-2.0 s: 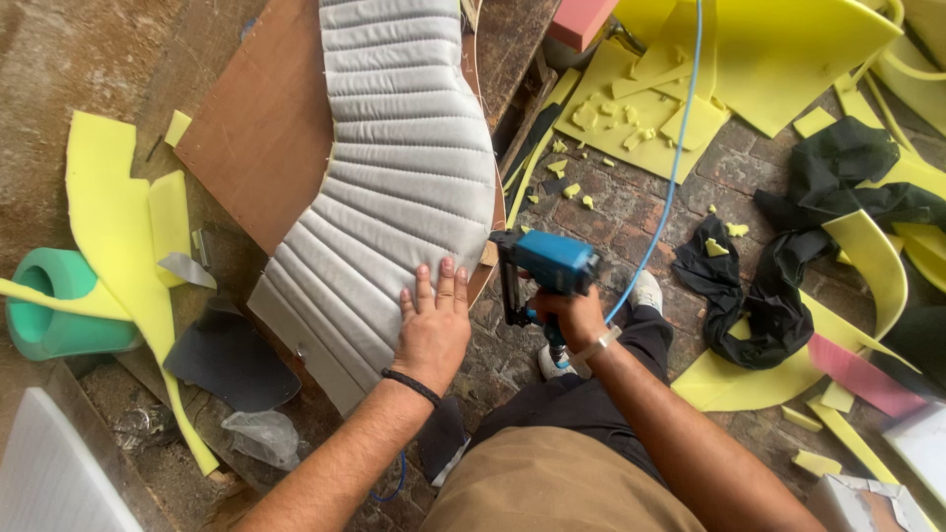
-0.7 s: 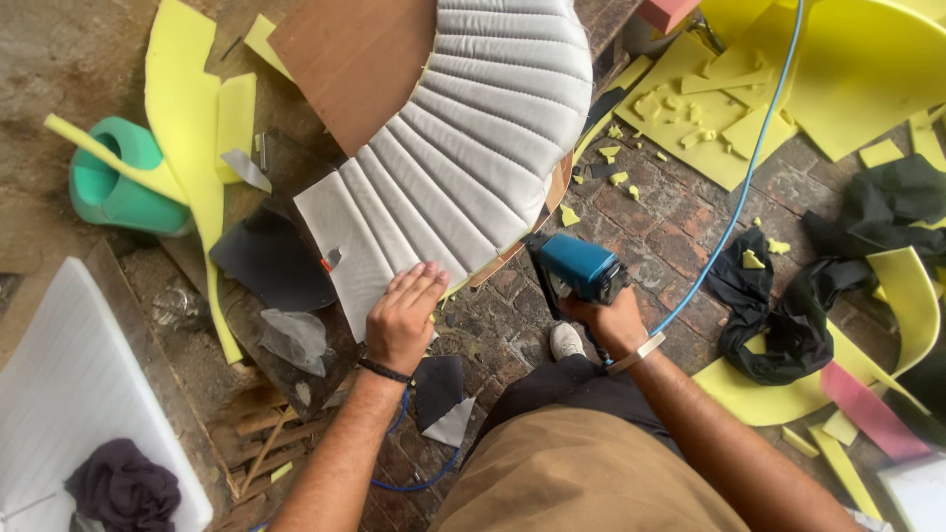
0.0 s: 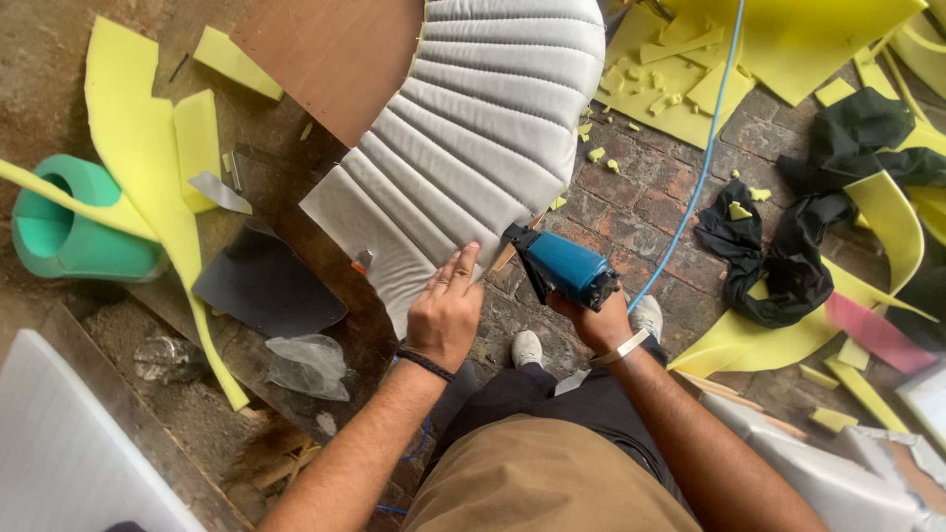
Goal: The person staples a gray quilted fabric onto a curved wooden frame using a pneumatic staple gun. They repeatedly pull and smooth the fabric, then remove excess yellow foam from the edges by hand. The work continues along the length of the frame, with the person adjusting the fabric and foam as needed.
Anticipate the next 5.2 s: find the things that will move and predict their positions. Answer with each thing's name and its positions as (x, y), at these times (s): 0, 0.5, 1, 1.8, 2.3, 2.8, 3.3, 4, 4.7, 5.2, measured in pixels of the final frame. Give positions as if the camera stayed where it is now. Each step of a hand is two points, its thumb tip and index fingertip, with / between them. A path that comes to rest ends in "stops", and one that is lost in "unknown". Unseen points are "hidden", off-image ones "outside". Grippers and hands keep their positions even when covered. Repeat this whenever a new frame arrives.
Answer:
blue pneumatic staple gun: (562, 269) (560, 271) (545, 276) (679, 210) (609, 198) (606, 202) (668, 184) (536, 152) (524, 148) (479, 166)
gray quilted fabric: (476, 140) (476, 139) (480, 134) (538, 36) (530, 31) (536, 18) (523, 71) (588, 36) (553, 3) outside
left hand: (470, 279)/(467, 292) (464, 292)/(459, 306) (463, 299)/(465, 308) (575, 151)/(568, 71) (552, 149)/(556, 66) (551, 164)/(538, 74) (475, 181)/(454, 137) (477, 169)/(444, 152) (434, 168)/(429, 163) (445, 161)/(441, 155)
right hand: (553, 302)/(563, 274) (543, 299)/(552, 275) (537, 315)/(541, 285) (677, 206)/(673, 225) (617, 182)/(599, 191) (609, 184)/(595, 195) (662, 207)/(668, 213) (535, 180)/(552, 174) (530, 174)/(552, 181) (486, 194)/(510, 201)

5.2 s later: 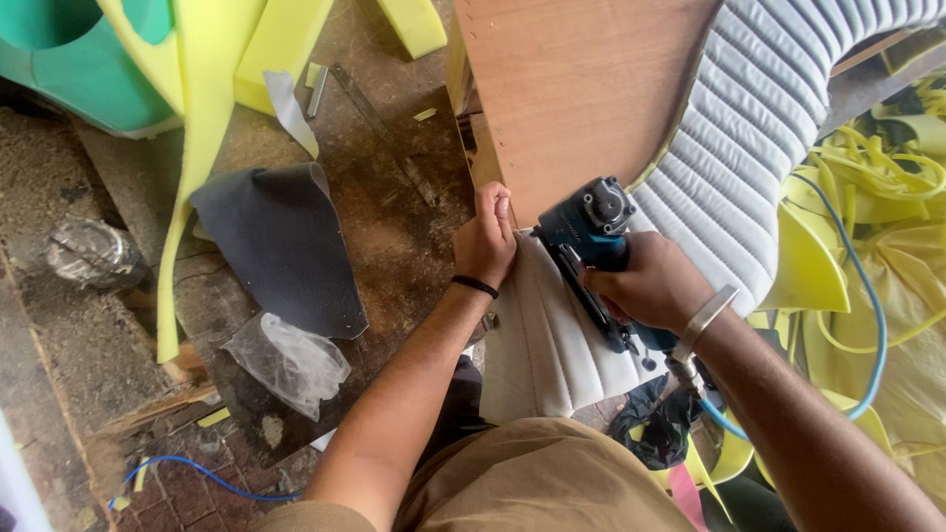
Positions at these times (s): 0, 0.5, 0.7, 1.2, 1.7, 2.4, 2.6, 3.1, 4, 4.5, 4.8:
blue pneumatic staple gun: (594, 251) (811, 264) (895, 230) (830, 224) (815, 181) (719, 159) (716, 165) (753, 160) (867, 108) (762, 119) (698, 129)
gray quilted fabric: (724, 174) (791, 143) (842, 103) (757, 81) (759, 73) (740, 44) (734, 34) (727, 35) (763, 62) stops
left hand: (504, 200)/(500, 190) (574, 207)/(568, 182) (732, 266)/(742, 237) (754, 149)/(737, 92) (764, 94)/(752, 36) (715, 92)/(745, 36) (708, 90)/(741, 36) (704, 109)/(732, 34) (832, 160)/(814, 111) (792, 204)/(735, 169) (656, 233)/(620, 219)
right hand: (583, 279)/(608, 302) (779, 286)/(805, 309) (862, 253)/(878, 271) (816, 250)/(831, 230) (826, 174)/(815, 180) (729, 153)/(715, 149) (724, 156)/(708, 154) (762, 151)/(744, 149) (886, 124)/(823, 111) (784, 116)/(733, 100) (710, 124)/(668, 116)

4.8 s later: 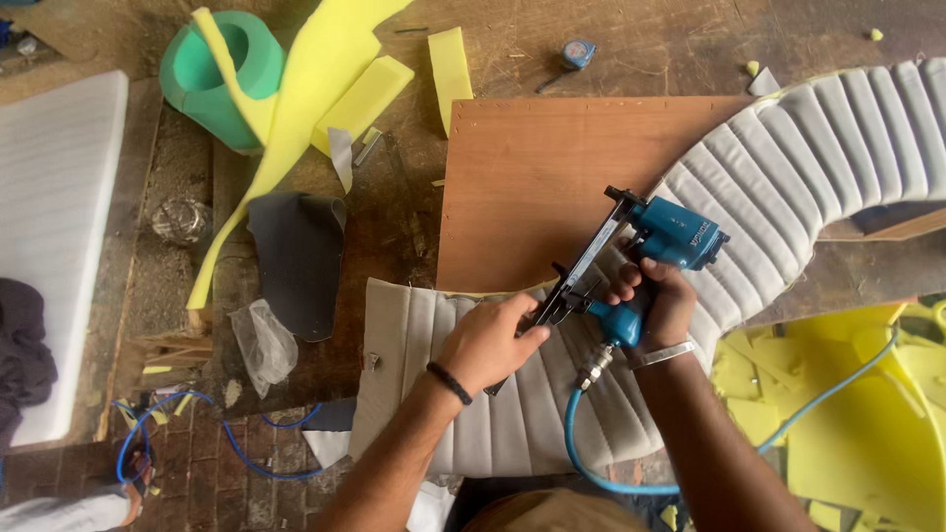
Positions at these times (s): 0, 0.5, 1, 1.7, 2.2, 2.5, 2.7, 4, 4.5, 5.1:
blue pneumatic staple gun: (646, 263) (661, 273) (704, 269) (657, 286) (650, 295) (775, 274) (858, 280) (795, 312) (759, 301) (760, 304)
gray quilted fabric: (732, 214) (732, 214) (732, 214) (732, 214) (732, 214) (732, 214) (732, 214) (702, 168) (709, 168) (693, 169)
strip of metal staples: (365, 149) (365, 149) (399, 124) (565, 212) hidden hidden hidden hidden hidden hidden
left hand: (549, 332)/(533, 311) (408, 176)/(396, 159) (388, 129)/(392, 140) (589, 226)/(587, 216) (584, 291)/(572, 241) (606, 317)/(621, 293) (624, 278)/(639, 266) (749, 226)/(770, 171) (734, 223)/(784, 169) (723, 231)/(766, 173)
right hand: (652, 262)/(628, 244) (670, 280)/(662, 298) (714, 284)/(701, 281) (671, 302)/(644, 274) (669, 309)/(632, 269) (784, 299)/(750, 251) (873, 305)/(834, 253) (817, 308)/(782, 294) (777, 296)/(759, 293) (779, 301)/(760, 291)

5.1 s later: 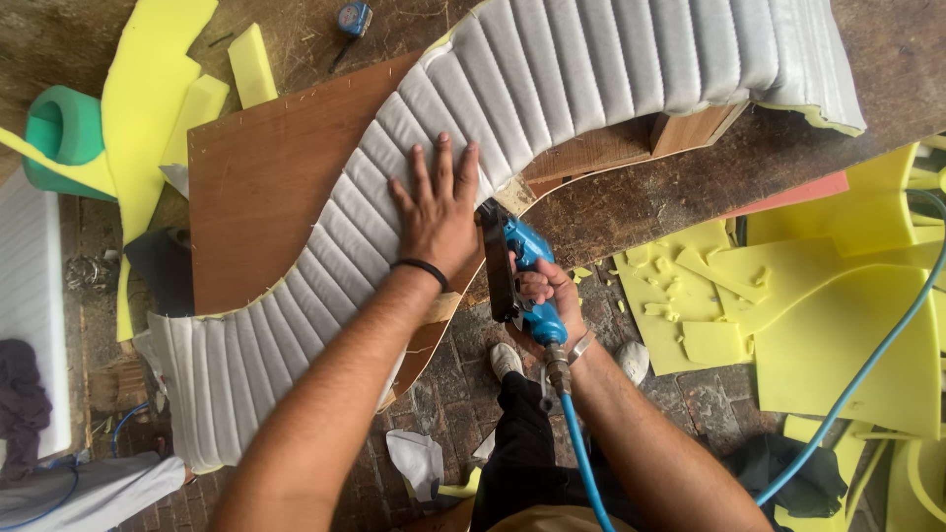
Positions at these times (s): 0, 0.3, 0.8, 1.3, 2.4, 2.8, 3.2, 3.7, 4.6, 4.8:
blue pneumatic staple gun: (520, 273) (520, 295) (511, 303) (493, 326) (454, 381) (450, 386) (449, 381) (451, 394) (444, 402) (446, 421)
gray quilted fabric: (406, 170) (410, 184) (402, 186) (396, 199) (377, 233) (373, 242) (371, 241) (368, 249) (359, 265) (362, 261)
left hand: (467, 212)/(470, 146) (451, 254)/(420, 192) (431, 260)/(428, 200) (425, 293)/(394, 231) (390, 348)/(376, 299) (383, 338)/(374, 295) (377, 336)/(373, 288) (380, 371)/(357, 316) (377, 385)/(355, 319) (383, 375)/(350, 320)
right hand: (543, 263)/(517, 260) (541, 284)/(513, 288) (524, 289)/(497, 297) (509, 309)/(477, 318) (471, 367)/(443, 375) (470, 373)/(443, 376) (466, 370)/(444, 373) (468, 376)/(437, 381) (462, 388)/(439, 399) (465, 402)/(435, 410)

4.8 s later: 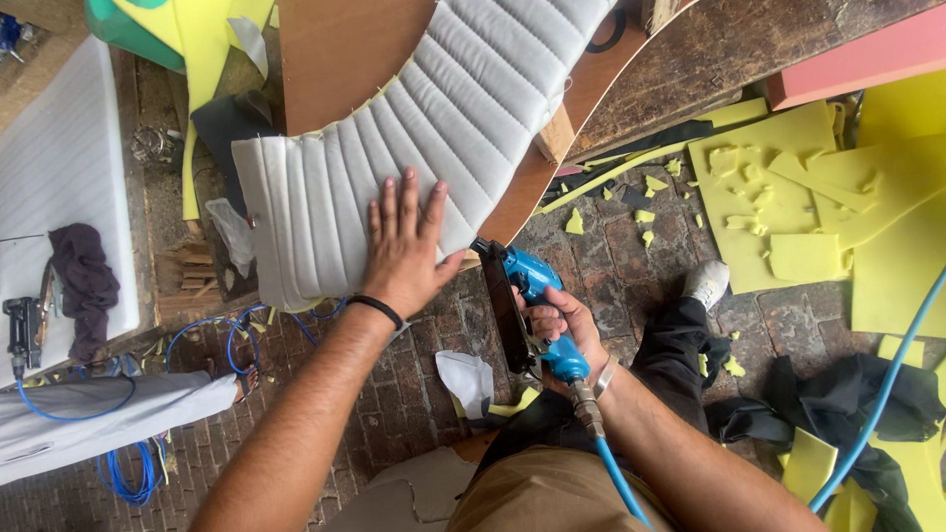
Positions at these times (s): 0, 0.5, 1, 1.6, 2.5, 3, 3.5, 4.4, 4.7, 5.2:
blue pneumatic staple gun: (529, 306) (520, 298) (572, 290) (583, 259) outside outside outside outside outside outside
gray quilted fabric: (451, 126) (450, 128) (489, 128) (484, 96) (541, 70) (553, 75) (553, 98) (541, 124) (541, 141) (511, 131)
left hand: (461, 256)/(438, 180) (468, 245)/(454, 173) (377, 238)/(381, 202) (497, 251)/(480, 193) outside outside outside (495, 28)/(488, 37) (492, 28)/(483, 30) (456, 79)/(453, 118)
right hand: (552, 287)/(519, 294) (539, 280)/(540, 302) (602, 269)/(577, 279) (629, 251)/(633, 257) outside outside outside outside (568, 2)/(602, 3) (551, 22)/(585, 20)

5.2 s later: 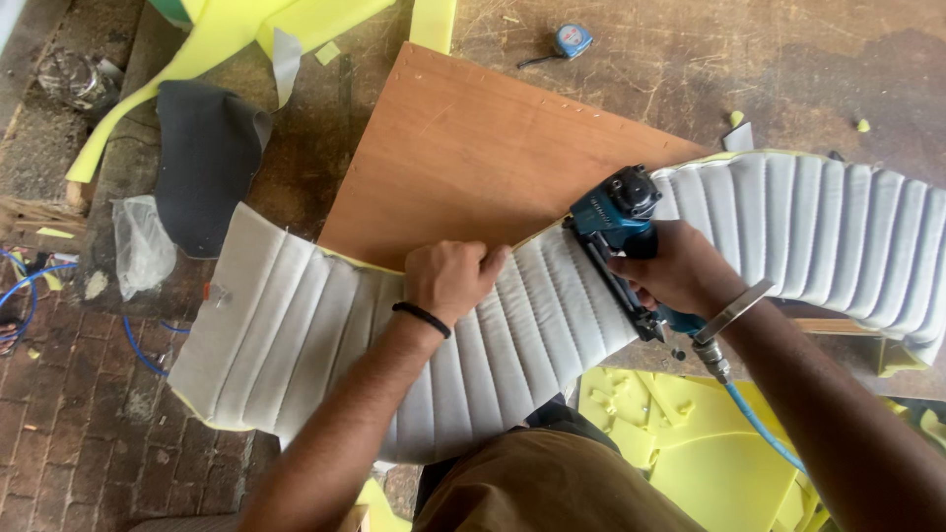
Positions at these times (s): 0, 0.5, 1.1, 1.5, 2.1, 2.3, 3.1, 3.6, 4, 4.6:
blue pneumatic staple gun: (621, 239) (570, 265) (442, 288) (409, 288) (351, 281) (425, 265) (642, 191) stops
gray quilted fabric: (532, 318) (517, 320) (474, 329) (474, 335) (510, 338) (529, 331) (590, 325) (641, 359) (623, 384) (627, 398)
curved wooden frame: (466, 155) (466, 155) (466, 155) (466, 155) (466, 155) (482, 154) (506, 170) (568, 174) stops
left hand: (508, 240)/(481, 264) (481, 214)/(471, 232) (428, 176)/(416, 173) (385, 171)/(379, 166) (358, 192)/(357, 181) (384, 211)/(373, 182) (479, 272)/(452, 251) (459, 334)/(501, 315) (465, 360)/(516, 341) (477, 361)/(502, 351)
right hand: (614, 266)/(638, 283) (582, 285)/(609, 306) (499, 309)/(520, 323) (470, 310)/(490, 325) (431, 302)/(454, 308) (485, 293)/(506, 272) (569, 315)/(590, 286) (454, 418)/(512, 398) (451, 438)/(458, 437) outside

